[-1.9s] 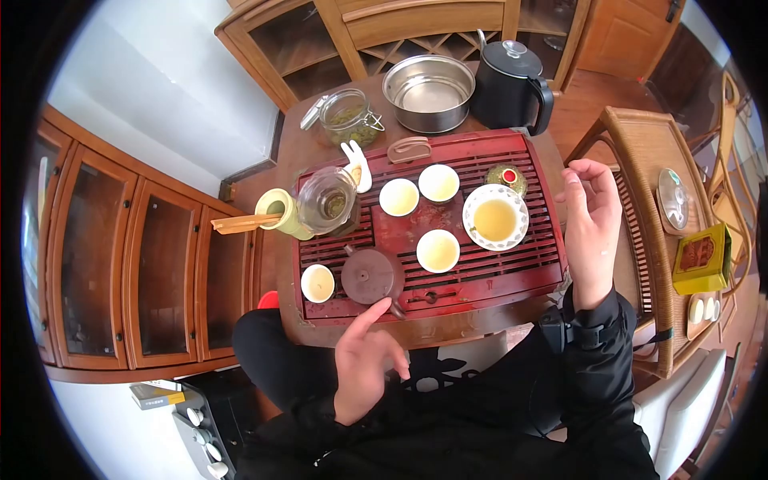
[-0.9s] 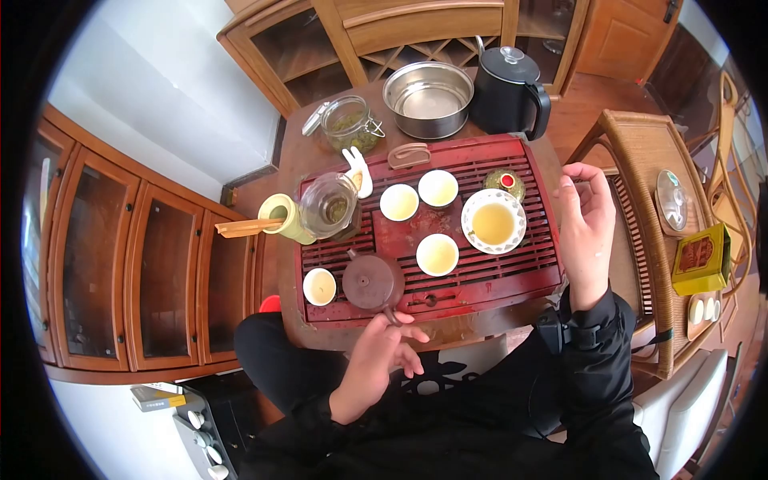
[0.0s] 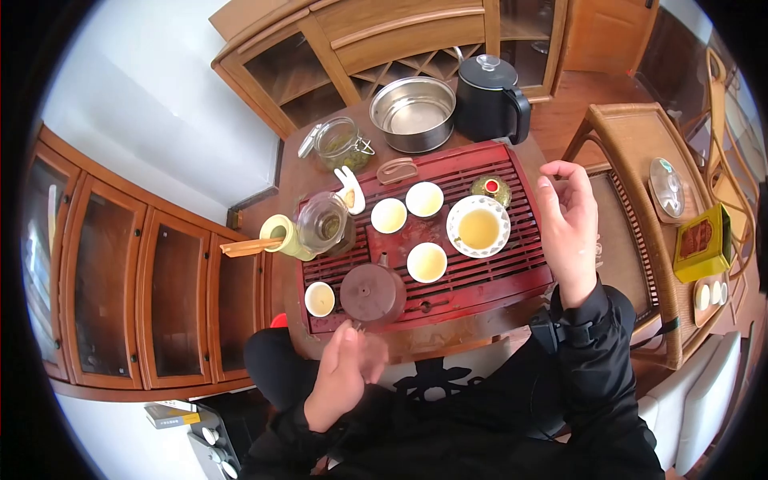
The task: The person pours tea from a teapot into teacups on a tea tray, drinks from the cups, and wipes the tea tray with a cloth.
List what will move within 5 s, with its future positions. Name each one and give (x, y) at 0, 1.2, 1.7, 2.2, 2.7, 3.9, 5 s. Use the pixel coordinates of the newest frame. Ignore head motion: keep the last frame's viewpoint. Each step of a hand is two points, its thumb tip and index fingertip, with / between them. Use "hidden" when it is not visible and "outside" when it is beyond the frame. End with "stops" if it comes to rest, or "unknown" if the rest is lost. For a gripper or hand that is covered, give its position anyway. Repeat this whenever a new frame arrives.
brown clay teapot: (372, 295) (383, 208) (395, 204) (399, 202) (406, 198) (405, 202) (372, 288)
left hand: (346, 323)/(371, 340) (352, 198)/(350, 234) (371, 186)/(365, 221) (378, 182)/(380, 217) (393, 173)/(379, 209) (386, 178)/(372, 214) (337, 322)/(358, 341)
right hand: (542, 181)/(544, 174) (546, 180)/(551, 169) (548, 179)/(553, 167) (551, 179)/(556, 167) (553, 180)/(557, 168) (553, 179)/(558, 167) (546, 181)/(551, 169)

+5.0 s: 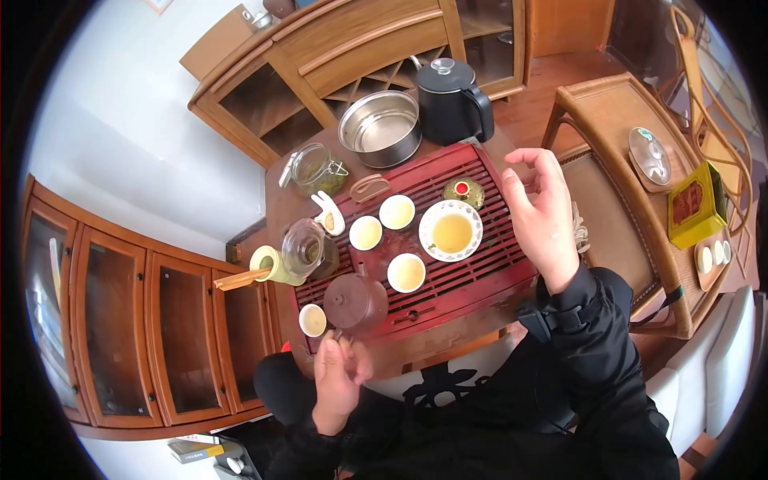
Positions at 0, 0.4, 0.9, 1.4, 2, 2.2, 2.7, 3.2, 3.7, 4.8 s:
left hand: (326, 339)/(349, 355) (342, 342)/(363, 352) (361, 337)/(373, 344) (406, 387)/(402, 390) (430, 371)/(430, 367) (428, 374)/(422, 363) (425, 386)/(420, 369) stops
right hand: (507, 175)/(510, 162) (504, 178)/(506, 166) (497, 176)/(499, 167) (498, 181)/(500, 172) (511, 259)/(512, 252) (466, 299)/(463, 292) (419, 337)/(415, 320) (412, 339)/(410, 321) (414, 339)/(412, 319) (408, 338)/(413, 321)

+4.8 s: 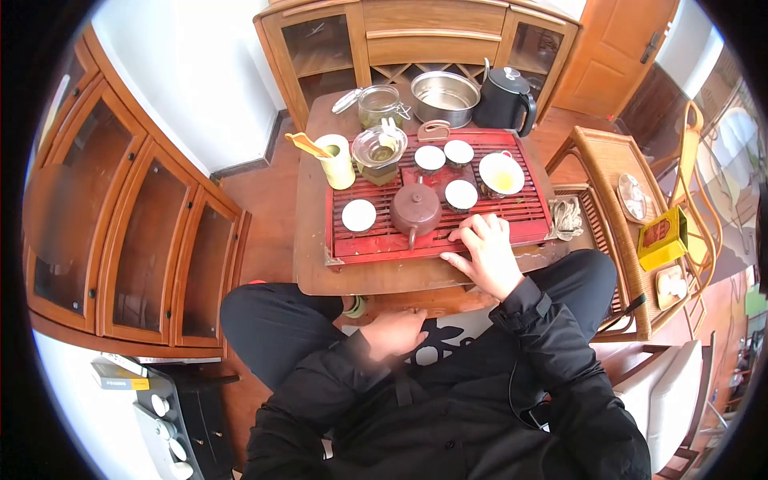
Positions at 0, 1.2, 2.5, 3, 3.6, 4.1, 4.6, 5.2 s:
wide patterned tea bowl: (500, 174) (500, 174) (500, 174) (500, 174) (500, 174) (500, 176) (510, 176) (492, 84)
left hand: (425, 334)/(418, 318) (424, 334)/(418, 319) (424, 335)/(418, 320) (424, 334)/(418, 317) (429, 341)/(427, 321) (307, 200)/(299, 192) (325, 210)/(317, 185) (323, 208)/(318, 190)
right hand: (446, 256)/(457, 239) (446, 254)/(456, 238) (448, 252)/(455, 239) (450, 250)/(456, 226) (484, 222)/(503, 195) (493, 202)/(524, 149) (497, 199)/(517, 162) (490, 102)/(500, 70)

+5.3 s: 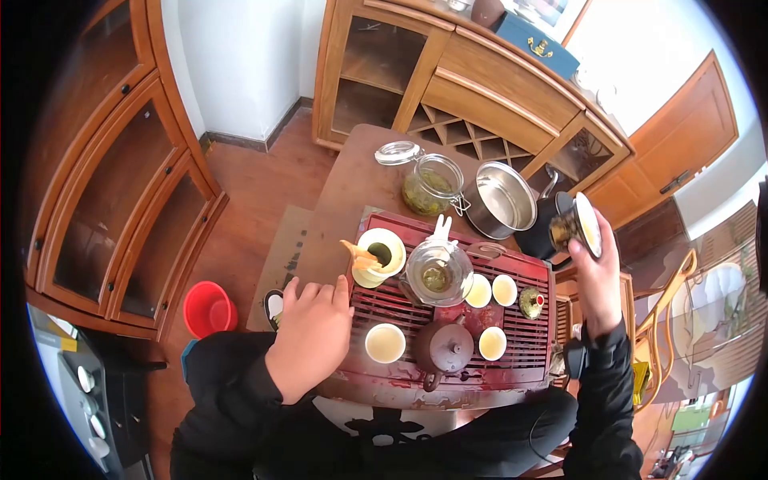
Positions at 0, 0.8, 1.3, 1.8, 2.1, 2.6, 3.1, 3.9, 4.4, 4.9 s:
wide patterned tea bowl: (580, 226) (477, 172) (470, 150) (515, 141) (591, 259) (551, 321) (535, 326) (538, 335) stops
small teacup with white interior: (385, 343) (385, 343) (385, 343) (385, 343) (385, 343) (386, 339) (373, 331) (475, 124) (430, 147) (438, 160)
left hand: (345, 312)/(340, 281) (351, 320)/(336, 280) (353, 320)/(337, 281) (353, 311)/(335, 275) (373, 344)/(360, 297) (397, 360)/(393, 322) (394, 355)/(385, 311) (493, 156)/(461, 138) (440, 168)/(417, 160) (435, 178)/(433, 151)
right hand: (568, 244)/(585, 209) (466, 189)/(489, 161) (484, 165)/(474, 125) (509, 168)/(537, 125) (570, 275)/(608, 237) (540, 339)/(573, 295) (534, 348)/(563, 306) (533, 362)/(575, 316) (560, 347)/(600, 316) (564, 346)/(601, 317)

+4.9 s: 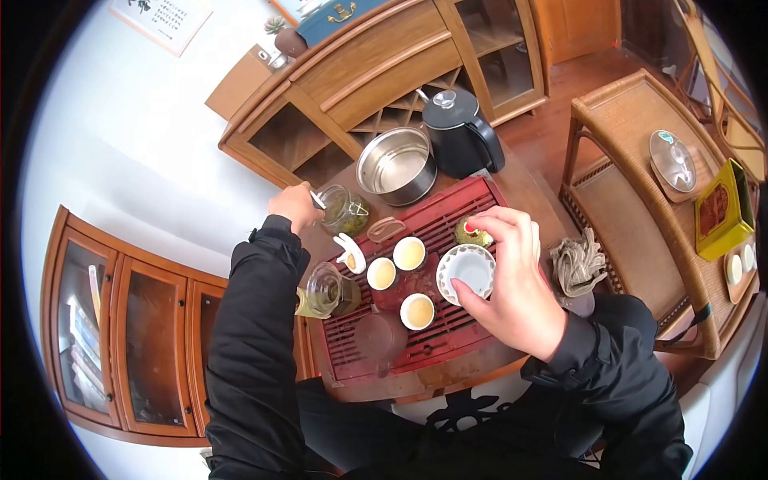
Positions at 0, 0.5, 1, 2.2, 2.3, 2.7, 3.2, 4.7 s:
small teacup with white interior: (317, 200) (305, 178) (274, 347) (322, 360) stops
small teacup with white interior: (416, 312) (416, 312) (416, 312) (387, 280) (369, 259) (332, 179) (329, 188) (411, 311)
left hand: (321, 215)/(308, 200) (300, 182)/(293, 167) (300, 357)/(268, 324) (340, 374)/(307, 349) (340, 374)/(307, 348) (337, 373)/(313, 350) (334, 372)/(312, 350) (341, 374)/(308, 344)
right hand: (465, 283)/(473, 219) (465, 282)/(469, 224) (441, 328)/(422, 285) (380, 301)/(361, 256) (358, 278)/(337, 218) (325, 198)/(316, 157) (334, 188)/(310, 180) (397, 284)/(376, 246)

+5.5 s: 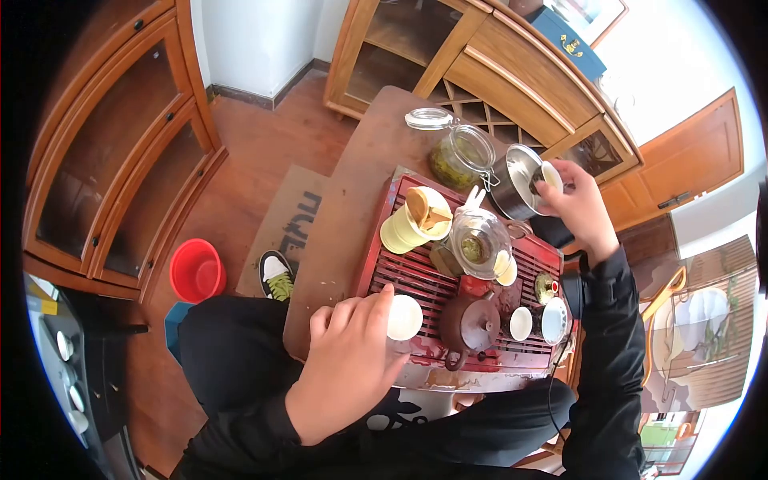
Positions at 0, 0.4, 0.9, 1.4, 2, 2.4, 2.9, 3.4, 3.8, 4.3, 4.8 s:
small teacup with white interior: (548, 180) (504, 145) (525, 166) (533, 275) stops
small teacup with white interior: (505, 269) (505, 269) (505, 269) (505, 269) (514, 260) (536, 157) (494, 138) (531, 153) (518, 278) (502, 277) (517, 288)
left hand: (402, 358)/(388, 292) (400, 358)/(385, 292) (398, 358)/(384, 292) (400, 357)/(389, 292) (401, 356)/(386, 289) (401, 356)/(388, 290) (400, 357)/(386, 289) (401, 358)/(388, 288) (394, 357)/(377, 286) (374, 345)/(376, 286) (349, 372)/(360, 318)
right hand: (538, 183)/(542, 170) (510, 156)/(509, 132) (513, 169)/(524, 154) (524, 289)/(536, 258) (505, 281)/(516, 246) (522, 170)/(536, 154) (498, 153)/(502, 126) (524, 169)/(539, 142) (511, 298)/(525, 259) (497, 304)/(510, 260) (624, 355)/(634, 347)

